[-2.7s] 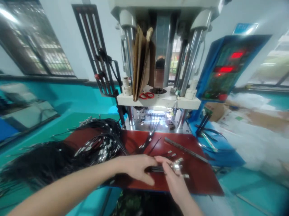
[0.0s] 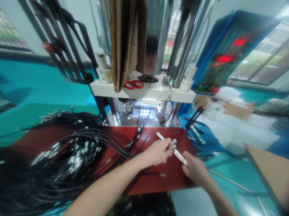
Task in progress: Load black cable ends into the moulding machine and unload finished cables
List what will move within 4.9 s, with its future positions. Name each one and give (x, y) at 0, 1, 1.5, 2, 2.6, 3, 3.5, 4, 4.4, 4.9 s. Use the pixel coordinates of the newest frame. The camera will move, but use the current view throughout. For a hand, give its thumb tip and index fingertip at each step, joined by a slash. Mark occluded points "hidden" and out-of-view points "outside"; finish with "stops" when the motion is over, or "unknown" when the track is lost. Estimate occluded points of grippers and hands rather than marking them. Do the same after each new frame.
bunch of black cables with metal plugs: (135, 157) (134, 157) (139, 163) (136, 157) (138, 159) stops
long metal plug-holder bar: (176, 152) (178, 146) (175, 144) stops
left hand: (172, 151)/(171, 150) (174, 158)/(171, 161) (171, 158)/(170, 160) (174, 149)/(170, 152) (173, 154)/(169, 155) (174, 153)/(172, 155) (172, 146)/(169, 146) (175, 153)/(172, 153) (170, 141)/(169, 147) (173, 144)/(169, 145)
right hand: (188, 163)/(184, 161) (183, 152)/(177, 160) (178, 152)/(173, 157) (180, 152)/(174, 157) (179, 152)/(176, 146) stops

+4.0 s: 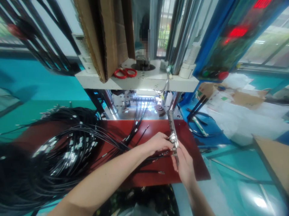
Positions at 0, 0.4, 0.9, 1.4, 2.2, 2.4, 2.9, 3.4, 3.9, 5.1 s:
long metal plug-holder bar: (174, 139) (172, 140) (171, 140) (166, 137) (166, 139) (162, 138) (163, 139) (163, 138) (156, 136) (151, 135)
left hand: (174, 147)/(171, 148) (168, 135)/(167, 141) (171, 139)/(167, 139) (169, 141)/(166, 141) (167, 132)/(164, 136) (166, 130)/(163, 135) (161, 130)/(161, 130) (165, 130)/(164, 135) (165, 130)/(160, 133) (160, 126)/(160, 129)
right hand: (177, 147)/(175, 139) (178, 147)/(175, 140) (178, 147)/(175, 140) (174, 148)/(172, 139) (174, 148)/(173, 140) (173, 147)/(172, 140) (176, 147)/(176, 141) (176, 147)/(175, 140) (172, 148)/(173, 140) (170, 144)/(169, 137)

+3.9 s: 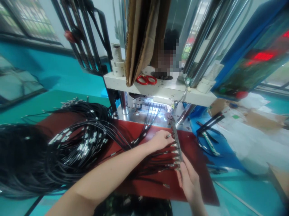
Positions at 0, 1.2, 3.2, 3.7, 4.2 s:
bunch of black cables with metal plugs: (144, 159) (145, 157) (151, 148) stops
long metal plug-holder bar: (177, 148) (172, 145) (147, 133) stops
bunch of black cables with moulded plugs: (148, 125) (148, 125) (150, 126) (169, 135) (186, 175)
long metal plug-holder bar: (155, 105) (155, 105) hidden (174, 114) (211, 151)
left hand: (175, 140)/(169, 143) (169, 135)/(168, 138) (155, 112)/(158, 117) (174, 125)/(178, 130) (204, 187)/(200, 198)
right hand: (181, 161)/(181, 152) (178, 157)/(176, 149) unknown

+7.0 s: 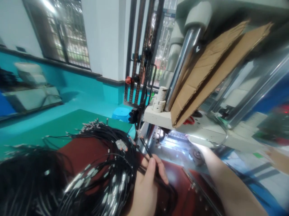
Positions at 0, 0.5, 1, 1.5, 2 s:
bunch of black cables with metal plugs: (183, 203) (183, 203) (183, 203) (165, 196) (155, 206)
bunch of black cables with moulded plugs: (151, 162) (151, 162) (143, 156) (127, 123) (110, 139)
left hand: (154, 158)/(159, 163) (154, 155)/(156, 160) (145, 147)/(149, 152) (125, 103)/(128, 111) (108, 120)/(102, 120)

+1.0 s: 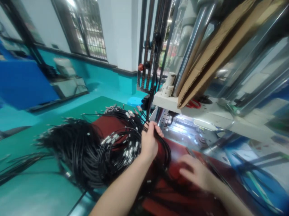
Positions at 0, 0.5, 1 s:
bunch of black cables with metal plugs: (174, 183) (169, 166) (161, 170)
bunch of black cables with moulded plugs: (151, 129) (139, 101) (127, 117)
left hand: (153, 121)/(156, 125) (138, 84)/(141, 91) (125, 102)/(121, 102)
right hand: (183, 168)/(179, 163) (174, 178)/(172, 175) (166, 178)/(165, 174)

